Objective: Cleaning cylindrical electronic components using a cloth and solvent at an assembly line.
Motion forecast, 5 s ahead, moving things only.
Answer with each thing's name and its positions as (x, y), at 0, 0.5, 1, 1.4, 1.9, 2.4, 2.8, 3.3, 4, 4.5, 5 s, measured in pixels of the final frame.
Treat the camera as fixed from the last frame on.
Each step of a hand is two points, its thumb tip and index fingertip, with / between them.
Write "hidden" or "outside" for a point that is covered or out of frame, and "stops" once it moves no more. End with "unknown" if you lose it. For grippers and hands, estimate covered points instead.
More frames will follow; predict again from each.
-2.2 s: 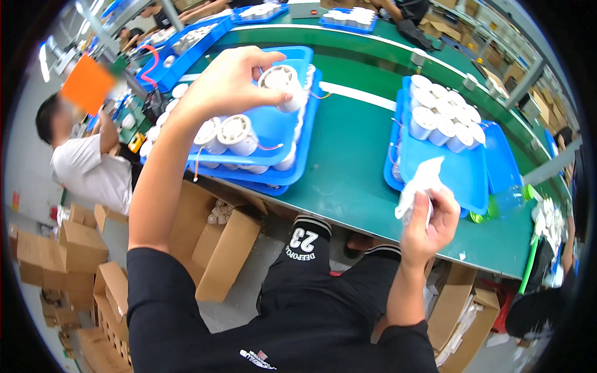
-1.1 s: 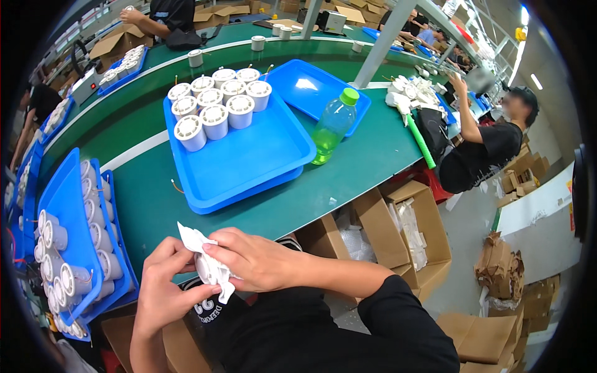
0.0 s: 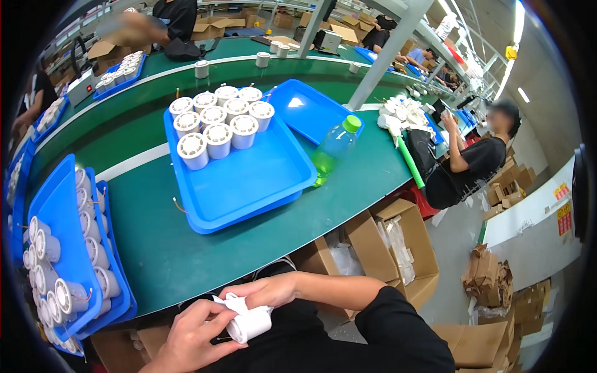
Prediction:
white cleaning cloth: (231, 303) (265, 335) (261, 92) (276, 80) (255, 178) (251, 304) (236, 286) (274, 272) (287, 294) (268, 312) (278, 329)
white cylindrical component with wire: (250, 324) (249, 323) (195, 304) (196, 302) (200, 283) (223, 282) (263, 308) (236, 301) (245, 298) (268, 320) (295, 346)
left hand: (244, 346)/(234, 317) (244, 348)/(226, 317) (205, 332)/(171, 290) (204, 328)/(175, 289) (210, 306)/(178, 276) (232, 305)/(200, 282) (261, 326)/(241, 307) (234, 315)/(222, 315) (236, 317)/(244, 317) (258, 327)/(268, 324) (275, 358)/(284, 356)
right hand: (240, 312)/(217, 309) (245, 323)/(220, 319) (252, 88)/(258, 67) (267, 75)/(270, 68) (255, 178)/(251, 151) (267, 292)/(251, 294) (256, 276)/(238, 278) (266, 273)/(259, 262) (295, 297)/(292, 285) (272, 308)/(258, 302) (281, 339)/(267, 330)

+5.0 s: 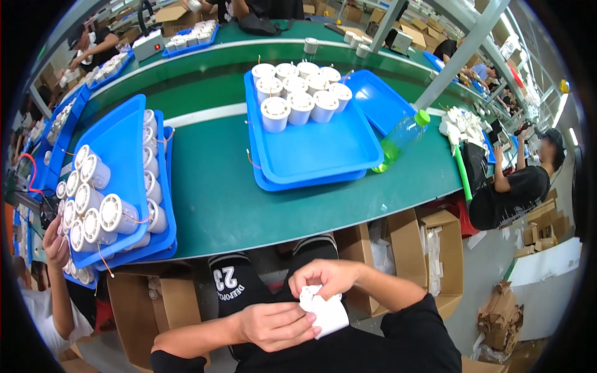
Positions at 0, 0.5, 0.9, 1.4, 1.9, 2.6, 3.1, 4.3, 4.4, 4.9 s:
white cleaning cloth: (315, 298) (302, 284) (336, 212) (370, 72) (374, 74) (414, 68) (318, 253) (336, 230) (338, 225) (359, 211)
white cylindrical component with wire: (328, 317) (319, 299) (262, 258) (263, 243) (264, 241) (288, 278) (293, 258) (288, 227) (287, 223) (292, 222)
left hand: (304, 327)/(315, 325) (305, 312)/(301, 307) (275, 281)/(237, 256) (270, 272)/(244, 231) (264, 267)/(246, 226) (283, 303)/(267, 258) (302, 275)/(276, 244) (290, 248)/(272, 216) (287, 245)/(267, 213) (293, 248)/(263, 211)
right hand: (315, 309)/(304, 297) (306, 294)/(310, 286) (328, 204)/(328, 162) (364, 64)/(368, 62) (370, 64)/(364, 51) (412, 60)/(394, 29) (317, 255)/(345, 258) (340, 226)/(348, 217) (349, 220)/(356, 212) (370, 207)/(377, 195)

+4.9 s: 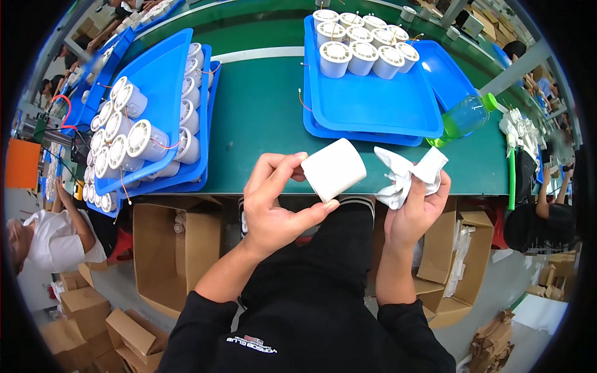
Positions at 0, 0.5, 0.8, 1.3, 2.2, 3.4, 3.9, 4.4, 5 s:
white cleaning cloth: (408, 175) (420, 162) (422, 154) (414, 147) (419, 155) (408, 164) (406, 164) (415, 187) (410, 206)
white cylindrical component with wire: (334, 169) (327, 135) (316, 108) (306, 94) (353, 141) (215, 93) (219, 108) (412, 85) (402, 74)
left hand: (329, 198)/(304, 150) (326, 173)/(296, 116) (307, 139)/(296, 95) (268, 102)/(299, 94) (324, 169)/(329, 160) (201, 121)/(255, 81) (234, 114)/(275, 92) (400, 99)/(405, 70) (407, 82)/(411, 61)
right hand: (421, 175)/(430, 163) (433, 160)/(443, 149) (429, 154)/(441, 142) (423, 143)/(432, 134) (425, 146)/(432, 138) (415, 160)/(422, 151) (413, 160)/(420, 151) (421, 185)/(425, 181) (419, 203)/(424, 198)

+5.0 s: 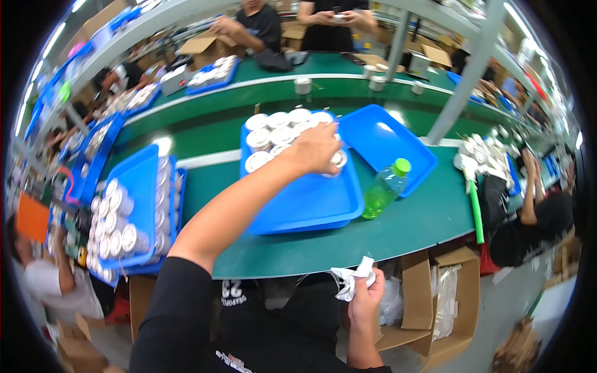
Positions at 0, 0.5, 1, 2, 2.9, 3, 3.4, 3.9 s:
white cleaning cloth: (354, 278) (326, 270) (282, 268) (242, 277) (267, 303) (265, 299) (262, 310) (264, 247)
white cylindrical component with wire: (134, 240) (134, 240) (142, 229) (239, 294) (274, 326) (273, 326) (255, 276) (259, 267)
left hand: (339, 169)/(343, 146) (139, 222)/(138, 197) (139, 240)/(140, 214) (233, 297)/(238, 277) (255, 328)/(259, 311) (256, 329)/(258, 310) (257, 295)/(238, 266) (260, 284)/(252, 259)
right hand: (362, 275)/(368, 269) (330, 265)/(335, 256) (281, 265)/(288, 258) (245, 283)/(245, 273) (266, 304)/(270, 303) (268, 304)/(265, 300) (262, 293)/(257, 285) (270, 256)/(275, 256)

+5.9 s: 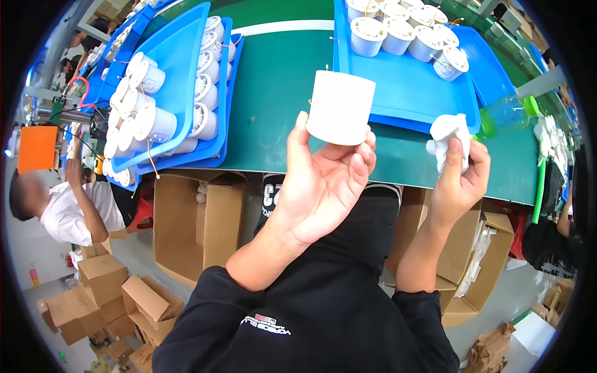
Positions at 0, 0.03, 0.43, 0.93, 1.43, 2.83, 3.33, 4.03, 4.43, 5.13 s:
white cleaning cloth: (449, 138) (452, 140) (461, 168) (468, 173) (467, 177) (479, 112) (459, 160) (424, 186) (405, 182) (448, 225)
white cylindrical component with wire: (340, 107) (344, 105) (418, 74) (469, 109) (478, 88) (452, 95) (378, 69) (374, 57) stops
white cylindrical component with wire: (147, 77) (147, 77) (147, 77) (147, 77) (147, 77) (147, 77) (147, 77) (147, 77) (157, 70) outside
left hand: (296, 115)/(367, 128) (300, 111)/(369, 125) (390, 100)/(392, 60) (435, 128)/(455, 130) (439, 102)/(470, 107) (417, 109)/(438, 105) (367, 74)/(374, 50) (151, 56)/(143, 45) (154, 75)/(151, 60) (144, 45)/outside
right hand: (451, 139)/(459, 145) (453, 142)/(460, 148) (463, 169)/(468, 173) (471, 174)/(474, 178) (469, 179)/(473, 182) (479, 111)/(488, 121) (458, 160)/(466, 165) (427, 187)/(433, 191) (416, 179)/(417, 173) (470, 231)/(473, 228)

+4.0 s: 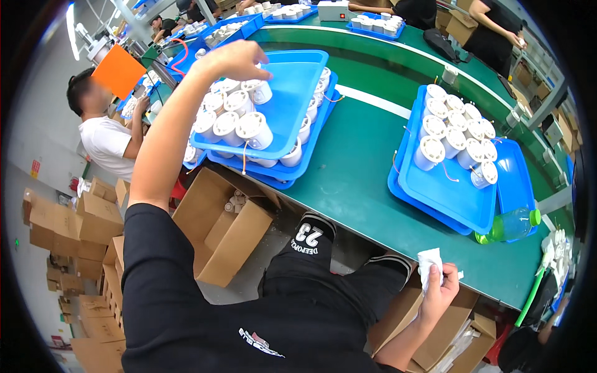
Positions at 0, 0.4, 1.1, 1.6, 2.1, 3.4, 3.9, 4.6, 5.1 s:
white cleaning cloth: (430, 267) (417, 258) (439, 307) (426, 250) (391, 259) (373, 274) (400, 283) (444, 266) (450, 265)
white cylindrical component with wire: (258, 90) (267, 87) (336, 59) (412, 247) (387, 261) (376, 299) (384, 256) (376, 209) (377, 214)
left hand: (272, 74)/(265, 59) (262, 89)/(262, 75) (306, 81)/(316, 35) (402, 265)/(421, 230) (376, 268)/(400, 238) (355, 294)/(379, 275) (367, 271)/(384, 231) (350, 202)/(384, 221) (351, 206)/(389, 229)
right hand: (433, 268)/(436, 273) (427, 258)/(429, 254) (456, 316)/(459, 314) (430, 271)/(434, 265) (394, 290)/(394, 280) (386, 275)/(383, 271) (375, 275)/(385, 258) (438, 266)/(453, 248) (457, 270)/(473, 251)

